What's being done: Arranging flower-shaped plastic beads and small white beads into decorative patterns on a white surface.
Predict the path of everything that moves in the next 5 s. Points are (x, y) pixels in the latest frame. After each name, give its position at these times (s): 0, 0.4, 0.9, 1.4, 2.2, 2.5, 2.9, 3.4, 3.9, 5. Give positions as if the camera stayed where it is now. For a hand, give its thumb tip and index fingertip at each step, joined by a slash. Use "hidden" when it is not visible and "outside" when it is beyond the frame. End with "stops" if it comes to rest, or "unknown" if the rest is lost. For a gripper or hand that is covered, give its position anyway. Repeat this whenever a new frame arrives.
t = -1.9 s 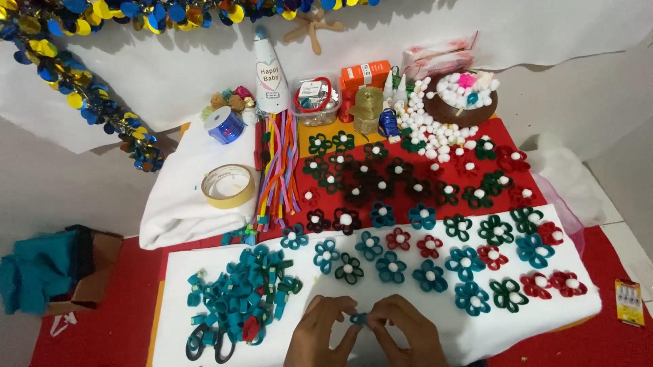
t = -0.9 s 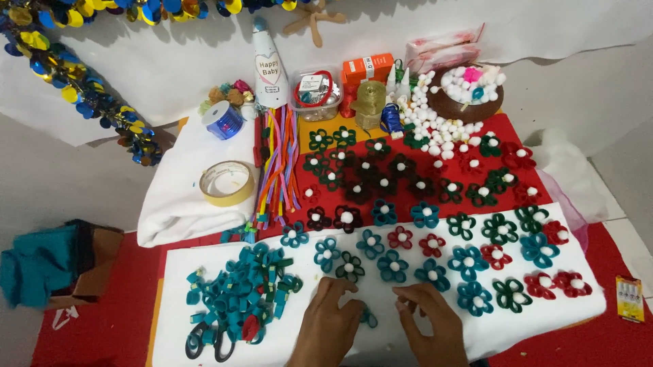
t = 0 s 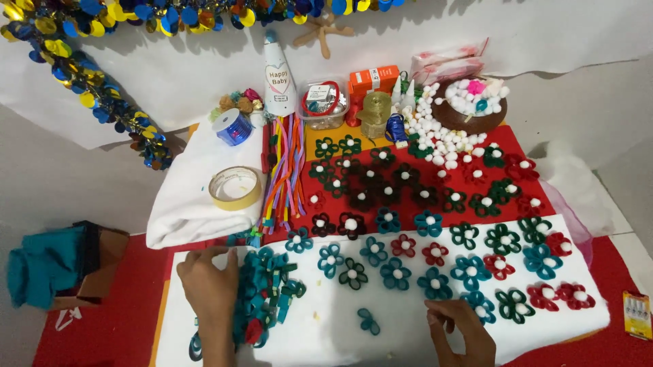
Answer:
teal loop petal: hidden (236, 265) (304, 279) (383, 312) (377, 311) stops
left hand: (233, 251)/(222, 249) (248, 257)/(242, 254) (302, 288)/(302, 279) (378, 313)/(376, 308) (379, 338)/(372, 306) (378, 339)/(371, 305) (378, 337)/(371, 306) (377, 335)/(370, 305) (249, 270)/(241, 261) (318, 310)/(315, 304)
right hand: (429, 315)/(427, 301) (432, 318)/(428, 305) (395, 331)/(394, 312) (387, 321)/(385, 312) (393, 319)/(377, 308) (395, 317)/(379, 307) (388, 316)/(373, 303) (383, 317)/(376, 309) (405, 317)/(397, 296) (366, 336)/(356, 321)

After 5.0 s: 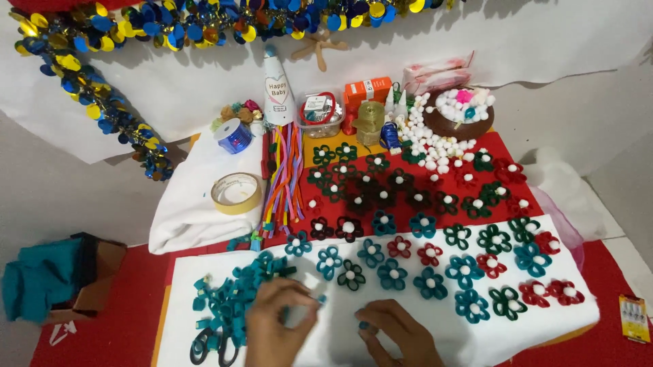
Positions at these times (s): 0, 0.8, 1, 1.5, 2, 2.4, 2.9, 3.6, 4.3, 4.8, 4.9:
teal loop petal: (320, 300) (385, 320) (383, 319) (383, 318) (383, 320) (383, 322) (383, 322) (383, 322) hidden hidden hidden
small white bead: hidden hidden hidden hidden hidden hidden hidden (463, 106) (351, 302) (358, 310) (358, 311)
left hand: (318, 309)/(315, 302) (368, 344)/(360, 300) (371, 341)/(365, 300) (372, 335)/(368, 300) (375, 335)/(369, 302) (351, 322)/(341, 308) (347, 320)/(345, 313) (356, 320)/(347, 316) (365, 335)/(353, 311) (361, 329)/(358, 307) (360, 329)/(358, 308)
right hand: (365, 333)/(356, 318) (390, 324)/(387, 314) (389, 324)/(385, 314) (394, 315)/(382, 296) (389, 316)/(377, 296) (439, 245)/(435, 233) (463, 118)/(454, 99) (475, 111)/(461, 105) (379, 318)/(371, 314) (372, 323)/(369, 316) (371, 323)/(368, 316)

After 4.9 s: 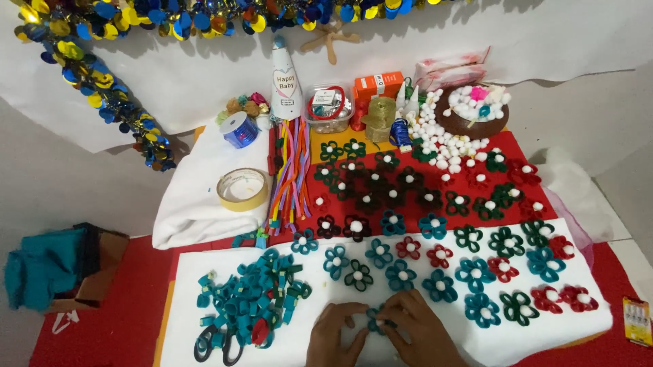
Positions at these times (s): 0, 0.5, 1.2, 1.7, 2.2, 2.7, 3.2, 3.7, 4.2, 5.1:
teal loop flower: (375, 319) (379, 321) (376, 312) (410, 310) (411, 323) (416, 322) (433, 322) stops
small white bead: (379, 321) (398, 318) (398, 318) (398, 318) (398, 318) (419, 319) (433, 324) stops
left hand: (367, 330)/(366, 308) (361, 328)/(357, 306) (360, 326)/(354, 302) (363, 326)/(354, 302) (400, 351)/(397, 304) (415, 342)/(415, 306) (430, 341)/(431, 306) (342, 312)/(328, 287) (290, 289)/(278, 263) (265, 263)/(262, 255)
right hand: (378, 324)/(375, 317) (386, 339)/(380, 304) (376, 329)/(364, 314) (404, 329)/(394, 311) (432, 350)/(428, 323) (433, 331)/(423, 311) (449, 336)/(439, 314) (488, 341)/(480, 304) (467, 327)/(461, 310) (463, 328)/(453, 314)

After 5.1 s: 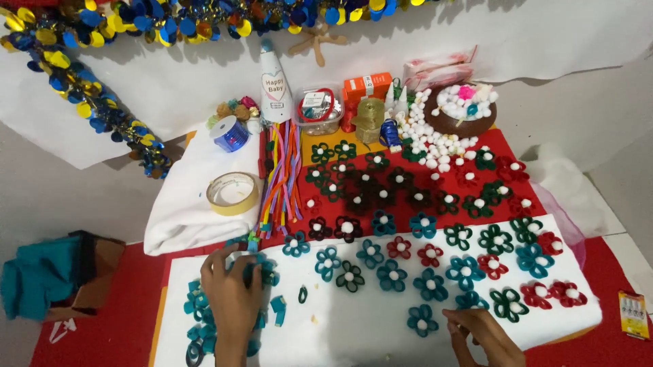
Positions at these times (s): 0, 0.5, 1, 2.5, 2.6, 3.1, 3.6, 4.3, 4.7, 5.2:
teal loop petal: hidden (333, 314) (351, 336) (335, 321) stops
teal loop petal: hidden hidden hidden (295, 320) (317, 327) (288, 308) stops
teal loop petal: hidden hidden hidden hidden hidden hidden (235, 276) (324, 307) hidden hidden
left hand: (256, 266)/(253, 258) (333, 323)/(332, 322) (350, 336)/(349, 345) (299, 331)/(284, 318) (319, 334)/(314, 322) (282, 306)/(262, 295) (235, 278)/(228, 269) (321, 311)/(325, 294) (290, 313)/(291, 294) (237, 306)/(226, 297)
right hand: (452, 326)/(442, 313) (386, 333)/(373, 319) (356, 327)/(350, 325) (397, 338)/(388, 325) (384, 341)/(375, 327) (364, 344)/(357, 315) (372, 363)/(365, 333) (333, 309)/(327, 303) (345, 320)/(338, 301) (366, 315)/(358, 303)

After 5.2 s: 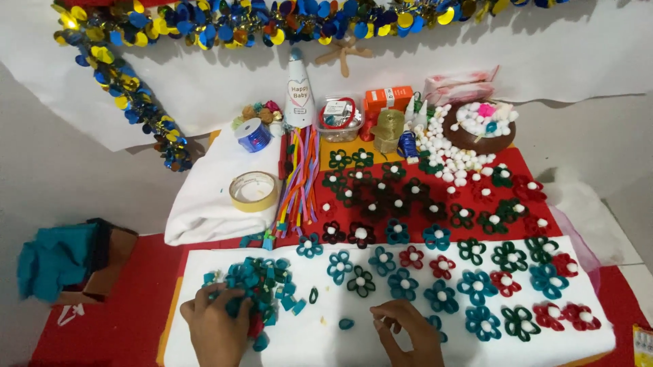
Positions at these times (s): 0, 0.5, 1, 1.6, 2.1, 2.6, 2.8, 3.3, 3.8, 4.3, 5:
teal loop petal: (246, 298) (307, 304) (349, 310) (365, 312) (363, 319) stops
teal loop petal: hidden hidden hidden hidden hidden hidden hidden hidden hidden (284, 270) (346, 331)
left hand: (250, 301)/(240, 292) (300, 307)/(302, 304) (343, 314)/(343, 308) (347, 325)/(335, 303) (348, 330)/(357, 307) (358, 328)/(359, 305) (359, 327)/(358, 306) (327, 314)/(318, 291) (289, 267)/(284, 256) (289, 269)/(290, 257) (350, 343)/(349, 319)
right hand: (376, 321)/(369, 308) (349, 331)/(343, 303) (356, 311)/(348, 298) (376, 315)/(370, 315) (377, 323)/(365, 320) (371, 322)/(362, 315) (369, 323)/(361, 311) (380, 324)/(376, 303) (410, 327)/(407, 307) (400, 336)/(396, 320) (391, 342)/(387, 328)

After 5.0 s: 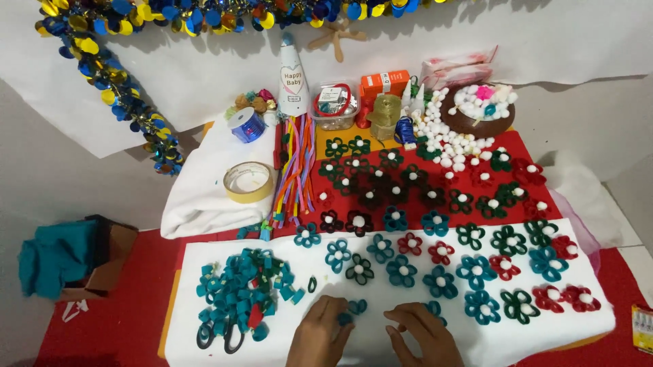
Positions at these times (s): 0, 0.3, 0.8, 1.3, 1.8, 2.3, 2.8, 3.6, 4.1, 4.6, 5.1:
dark teal loop petal: hidden hidden hidden hidden hidden (237, 259) (276, 257) (311, 268) hidden hidden hidden
teal loop petal: hidden hidden hidden hidden hidden hidden hidden (273, 274) (310, 293) (348, 300) (360, 329)
left hand: (349, 329)/(347, 306) (346, 335)/(338, 310) (350, 322)/(348, 307) (278, 302)/(269, 285) (250, 255)/(236, 255) (240, 258)/(238, 255) (275, 265)/(267, 253) (268, 282)/(265, 265) (309, 292)/(307, 282) (346, 292)/(345, 289) (337, 325)/(344, 293)
right hand: (389, 328)/(385, 315) (378, 328)/(376, 309) (369, 314)/(361, 294) (376, 314)/(375, 282) (396, 328)/(396, 300) (406, 330)/(405, 304) (401, 333)/(398, 308) (306, 272)/(299, 259) (318, 292)/(314, 281) (352, 298)/(352, 298) (367, 326)/(366, 325)

